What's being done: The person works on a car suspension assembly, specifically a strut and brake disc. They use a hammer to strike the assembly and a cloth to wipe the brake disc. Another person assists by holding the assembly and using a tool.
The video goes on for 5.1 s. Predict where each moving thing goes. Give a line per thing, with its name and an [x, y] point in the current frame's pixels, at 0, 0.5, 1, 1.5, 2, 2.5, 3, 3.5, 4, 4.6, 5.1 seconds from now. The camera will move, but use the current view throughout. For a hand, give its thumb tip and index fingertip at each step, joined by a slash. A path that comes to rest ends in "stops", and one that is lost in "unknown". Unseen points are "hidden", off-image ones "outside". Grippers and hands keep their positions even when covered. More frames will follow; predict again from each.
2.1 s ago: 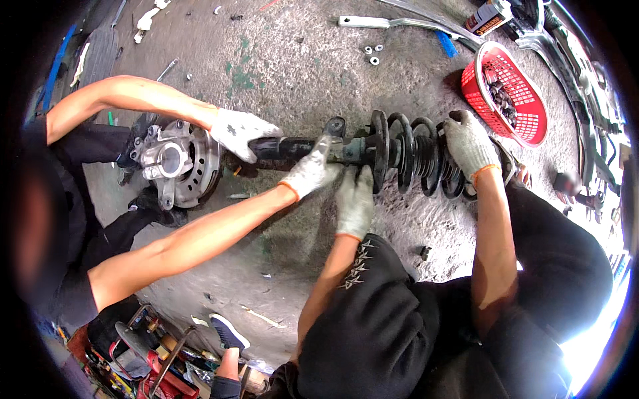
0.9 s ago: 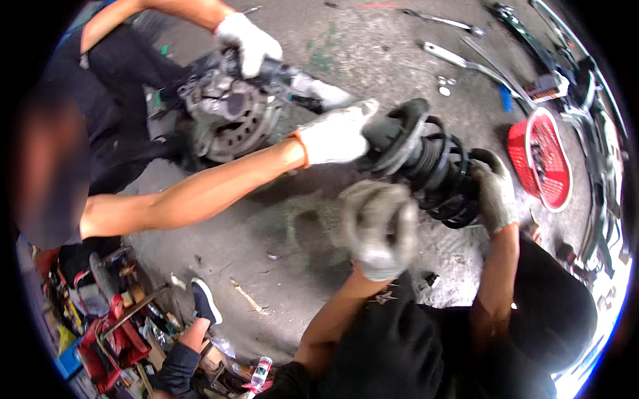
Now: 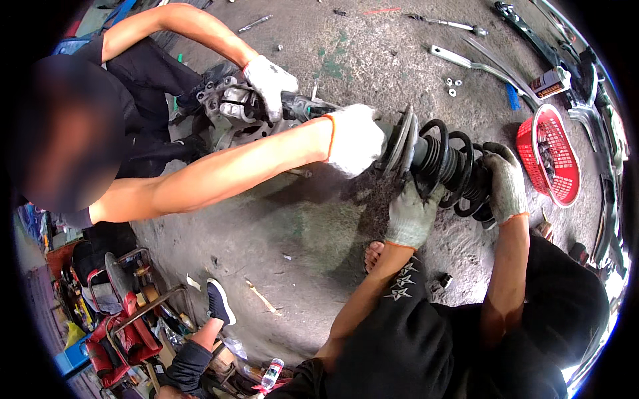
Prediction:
black strut with coil spring: [407, 148] [403, 147] [393, 150] [391, 153] [390, 155] [383, 158] [385, 155] [385, 146] [382, 142] [376, 146] [380, 137]
left hand: [440, 190]/[409, 171] [438, 193]/[421, 185] [444, 176]/[433, 177] [441, 178]/[433, 185] [442, 190]/[435, 192] [432, 212]/[433, 185] [442, 190]/[430, 190] [439, 191]/[434, 175] [439, 203]/[432, 173] [420, 180]/[413, 189] [432, 172]/[422, 169]
right hand: [487, 158]/[483, 146] [481, 152]/[475, 146] [477, 158]/[473, 152] [480, 168]/[480, 166] [494, 177]/[493, 168] [488, 184]/[486, 172] [488, 180]/[483, 169] [497, 174]/[492, 160] [495, 169]/[493, 154] [478, 186]/[481, 172] [483, 170]/[486, 159]

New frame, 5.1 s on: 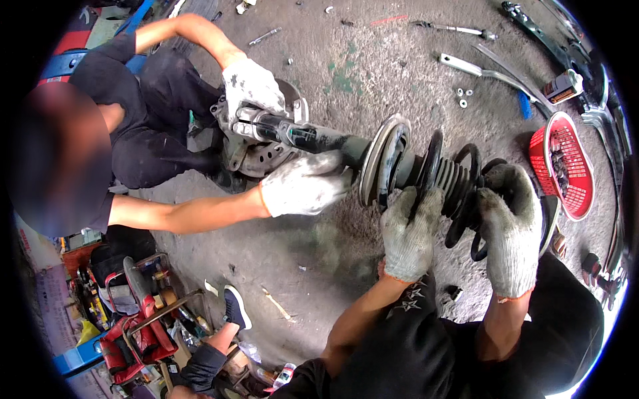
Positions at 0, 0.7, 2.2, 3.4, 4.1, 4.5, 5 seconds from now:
black strut with coil spring: [385, 162] [391, 169] [380, 175] [371, 181] [366, 190] stops
left hand: [436, 196]/[429, 191] [437, 203]/[433, 206] [426, 207]/[421, 222] [418, 206]/[415, 229] stops
right hand: [487, 194]/[491, 183] [498, 196]/[494, 189] [472, 219]/[485, 223] [470, 221]/[484, 234] stops

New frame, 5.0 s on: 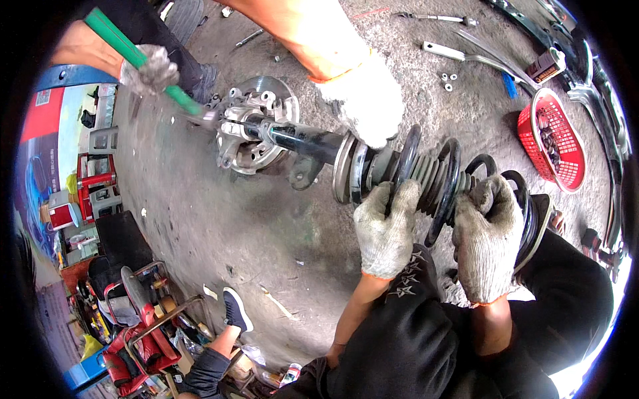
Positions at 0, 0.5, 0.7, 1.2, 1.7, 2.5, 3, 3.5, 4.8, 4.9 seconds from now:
black strut with coil spring: [354, 168] [379, 170] [386, 175] [392, 160] [401, 161] [403, 157] [399, 151] [400, 160] [392, 146] [388, 144]
left hand: [410, 184]/[410, 207] [432, 188]/[423, 204] [436, 192]/[428, 205] [441, 181]/[434, 190] [445, 184]/[437, 191] [448, 177]/[436, 190] [439, 175]/[429, 188] [439, 173]/[423, 178] [433, 163]/[420, 170] [432, 162]/[419, 169]
right hand: [465, 194]/[477, 206] [468, 200]/[474, 200] [467, 204]/[470, 199] [472, 182]/[480, 185] [474, 178]/[481, 184] [489, 126]/[492, 115] [510, 217]/[488, 184] [481, 210]/[474, 185] [479, 197]/[474, 174] [480, 194]/[474, 171]

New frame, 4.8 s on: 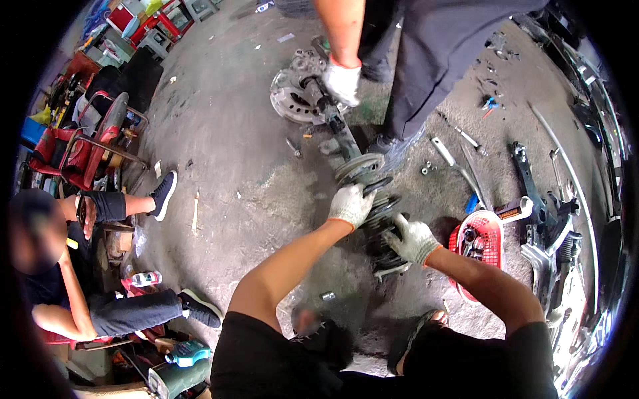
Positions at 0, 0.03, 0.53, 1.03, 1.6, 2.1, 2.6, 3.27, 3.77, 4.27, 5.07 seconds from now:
black strut with coil spring: [360, 170] [360, 166] [362, 166] [380, 168] [325, 101] stops
steering knuckle with brake disc: [302, 92] [302, 92] [302, 92] [302, 92] [302, 92] [302, 92] [302, 92] [318, 96] [321, 100] [334, 92] [325, 84]
left hand: [374, 190]/[364, 192] [374, 190]/[364, 191] [374, 186]/[363, 186] [324, 212]/[333, 212] [102, 60]/[108, 62] unknown
right hand: [388, 236]/[397, 223] [390, 235]/[398, 220] [396, 231]/[408, 196] [415, 231]/[423, 222] [246, 165]/[258, 174] outside/[203, 1] [248, 94]/[246, 107] [298, 100]/[304, 116] [299, 111]/[298, 120] [300, 90]/[306, 101] [297, 88]/[304, 99]

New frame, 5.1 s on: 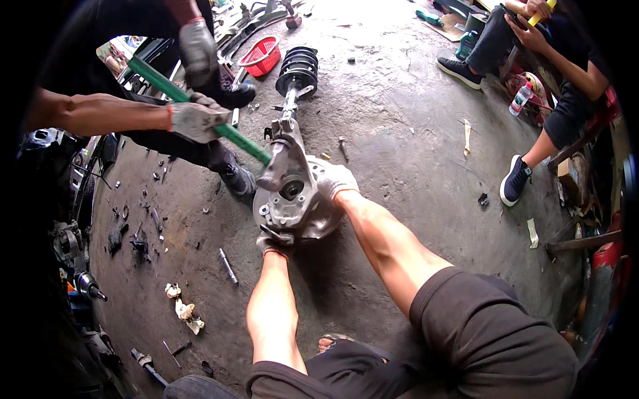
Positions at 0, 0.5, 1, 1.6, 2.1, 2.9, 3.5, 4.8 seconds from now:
steering knuckle with brake disc: [296, 194] [306, 191] [312, 191] [301, 193] [307, 192] stops
left hand: [277, 216]/[285, 204] [276, 215]/[284, 204] [300, 229]/[302, 214] [273, 212]/[287, 200] [273, 216]/[284, 201] [275, 216]/[284, 201] [274, 215]/[283, 201] [279, 208]/[290, 195]
right hand: [322, 168]/[322, 161] [326, 168]/[327, 164] [333, 175]/[334, 168] [328, 168]/[324, 159] [328, 174]/[327, 166] [328, 173]/[330, 170] [331, 177]/[335, 175] [334, 173]/[341, 169]

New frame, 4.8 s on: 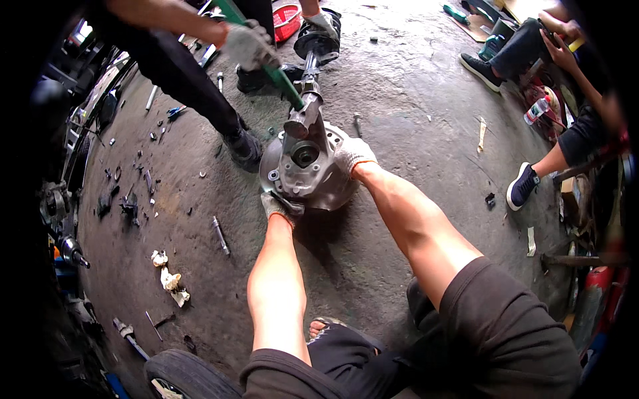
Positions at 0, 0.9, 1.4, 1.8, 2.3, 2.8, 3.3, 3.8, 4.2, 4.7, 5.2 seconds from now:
right hand: [333, 148]/[340, 145] [339, 145]/[331, 135] [336, 140]/[339, 134] [331, 138]/[335, 133] [336, 132]/[328, 122] [339, 133]/[335, 127] [338, 138]/[342, 141] [336, 139]/[339, 141] [339, 135]/[338, 126] [337, 133]/[339, 136] [339, 133]/[340, 131]

